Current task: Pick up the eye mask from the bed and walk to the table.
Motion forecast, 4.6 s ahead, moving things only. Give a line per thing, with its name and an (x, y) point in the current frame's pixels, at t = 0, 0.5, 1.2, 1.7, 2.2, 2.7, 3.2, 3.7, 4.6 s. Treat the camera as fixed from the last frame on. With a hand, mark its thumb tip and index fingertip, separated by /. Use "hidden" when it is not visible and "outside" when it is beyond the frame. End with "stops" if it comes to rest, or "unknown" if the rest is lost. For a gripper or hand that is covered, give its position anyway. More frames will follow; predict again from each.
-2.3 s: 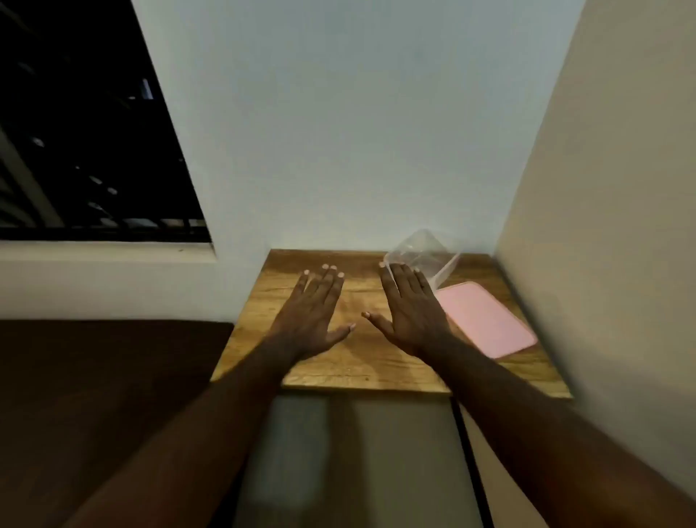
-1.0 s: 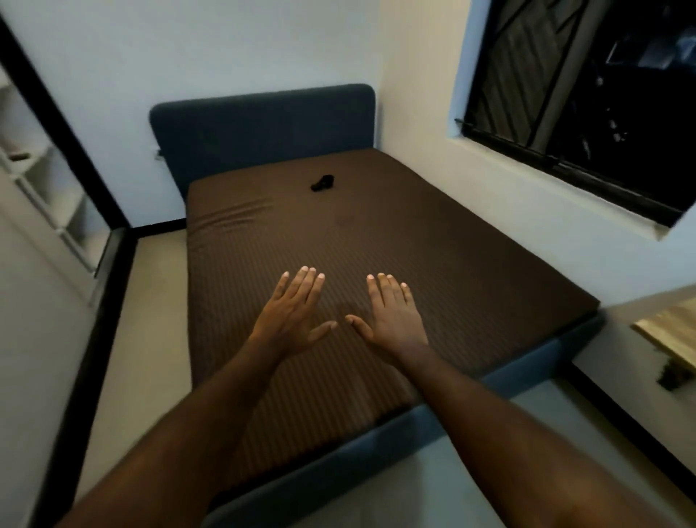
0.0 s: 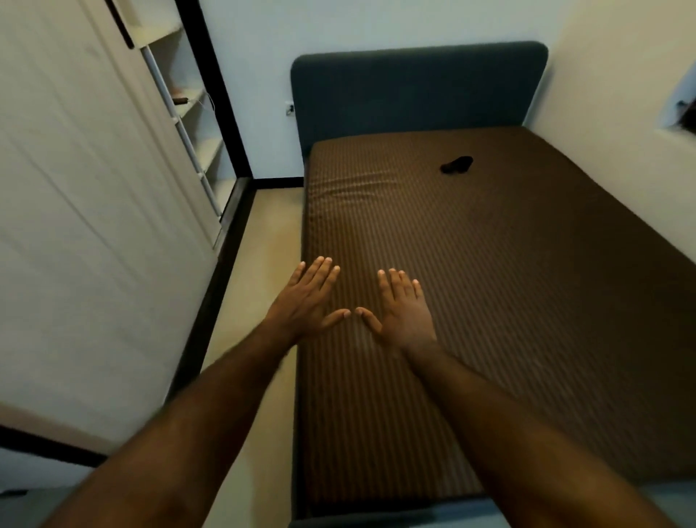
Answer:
left hand: (348, 308)/(333, 266) (258, 298)/(261, 263) (192, 303)/(194, 272) (226, 234)/(228, 212) (227, 186)/(226, 177) (226, 149)/(226, 138) (250, 122)/(250, 114) (281, 104)/(287, 103) (346, 99)/(360, 92)
right hand: (361, 306)/(384, 271) (275, 305)/(312, 279) (207, 305)/(238, 275) (235, 236)/(260, 215) (238, 190)/(257, 174) (229, 148)/(246, 136) (259, 126)/(275, 119) (291, 112)/(309, 111) (349, 105)/(367, 107)

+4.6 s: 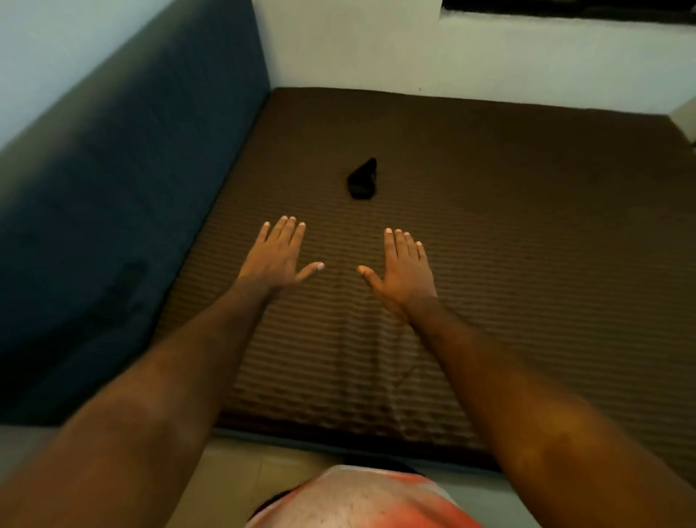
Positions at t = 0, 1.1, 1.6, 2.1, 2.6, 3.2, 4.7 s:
black eye mask: (363, 181) (363, 181) (363, 181) (363, 181) (362, 180) (379, 201) (454, 288)
left hand: (322, 262)/(300, 222) (360, 206)/(356, 185) (352, 228)/(346, 211) (354, 210)/(349, 192) (355, 211)/(351, 194) (367, 202)/(381, 216) (413, 250)/(417, 255)
right hand: (362, 265)/(391, 231) (366, 208)/(387, 196) (355, 224)/(372, 212) (358, 207)/(365, 191) (358, 204)/(366, 195) (387, 194)/(388, 196) (505, 306)/(509, 304)

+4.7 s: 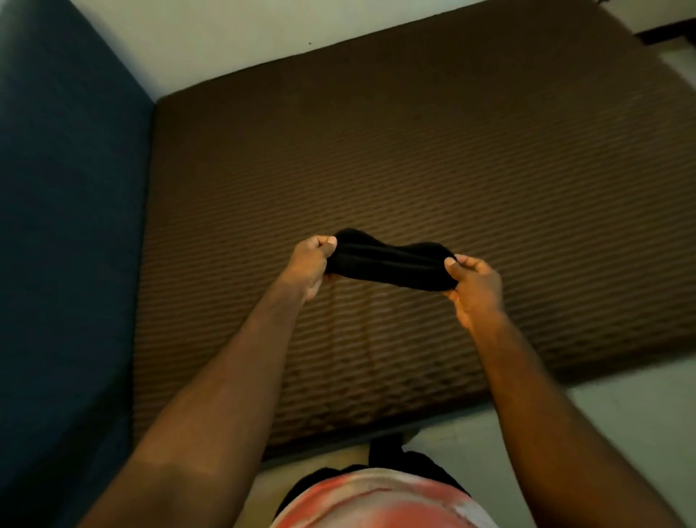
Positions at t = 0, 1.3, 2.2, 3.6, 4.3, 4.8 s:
black eye mask: (391, 262) (639, 368) outside outside outside outside
left hand: (335, 241)/(341, 244) (563, 318)/(571, 321) outside outside outside outside
right hand: (446, 261)/(449, 258) outside outside outside outside outside

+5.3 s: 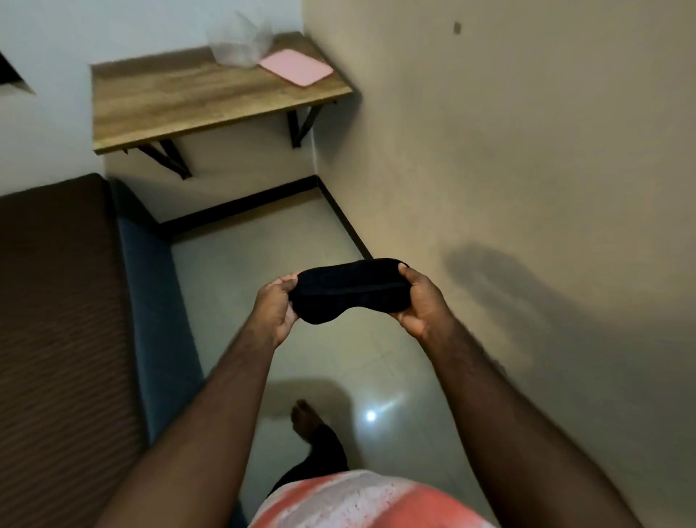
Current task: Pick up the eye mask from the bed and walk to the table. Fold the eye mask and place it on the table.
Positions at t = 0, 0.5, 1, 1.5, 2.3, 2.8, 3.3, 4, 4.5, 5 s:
black eye mask: (351, 288) (257, 189) (214, 132) (207, 105) (199, 99) (195, 97) (198, 100) (188, 103) (186, 109) (183, 106)
left hand: (296, 282)/(308, 275) (205, 201)/(202, 186) (171, 136)/(160, 133) (165, 102)/(157, 95) (194, 103)/(193, 99) (189, 103)/(189, 100) (190, 104)/(189, 103) (173, 89)/(171, 85) (161, 113)/(151, 112) (172, 107)/(171, 104)
right hand: (395, 270)/(386, 271) (293, 162)/(285, 170) (239, 102)/(234, 113) (234, 102)/(237, 92) (198, 102)/(202, 94) (193, 97)/(205, 93) (211, 100)/(218, 101) (198, 96)/(202, 94) (206, 92)/(202, 91) (181, 106)/(193, 98)

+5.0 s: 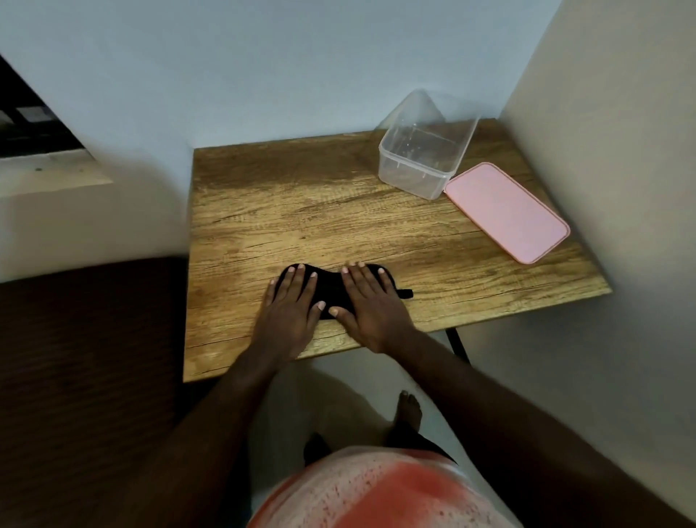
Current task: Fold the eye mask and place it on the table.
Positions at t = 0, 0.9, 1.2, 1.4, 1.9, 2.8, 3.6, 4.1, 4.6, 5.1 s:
left hand: (320, 304)/(310, 274) (304, 323)/(301, 317) (325, 317)/(319, 313) (372, 306)/(371, 295) (385, 300)/(388, 285) (383, 292)/(382, 289) (371, 295)/(372, 287) (345, 308)/(311, 275) (310, 307)/(274, 279) (320, 278)/(330, 282)
right hand: (336, 306)/(347, 270) (356, 306)/(365, 270) (420, 272)/(420, 266) (404, 286)/(411, 278) (398, 288)/(401, 290) (390, 296)/(387, 286) (380, 290)/(393, 294) (381, 289)/(393, 297) (377, 283)/(385, 283) (329, 280)/(348, 261)

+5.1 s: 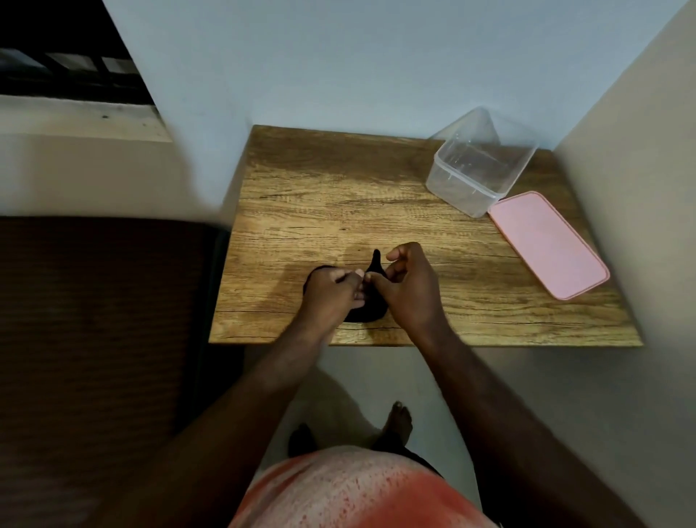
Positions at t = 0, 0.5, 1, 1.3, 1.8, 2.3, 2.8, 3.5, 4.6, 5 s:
black eye mask: (361, 296) (342, 288) (326, 292) (325, 293) (323, 289) (324, 292) (331, 291) (344, 284) (350, 299) (350, 298)
left hand: (359, 270)/(367, 276) (327, 279)/(327, 278) (308, 285)/(310, 283) (307, 286)/(307, 282) (307, 281)/(304, 274) (314, 278)/(309, 276) (316, 277)/(310, 280) (326, 243)/(326, 265) (340, 286)/(320, 304) (339, 288)/(331, 265)
right hand: (368, 274)/(390, 259) (356, 284)/(357, 266) (334, 314)/(324, 272) (330, 311)/(324, 268) (320, 304)/(331, 265) (314, 316)/(332, 270) (326, 321)/(346, 274) (357, 282)/(360, 278) (348, 315)/(371, 272) (340, 322)/(360, 280)

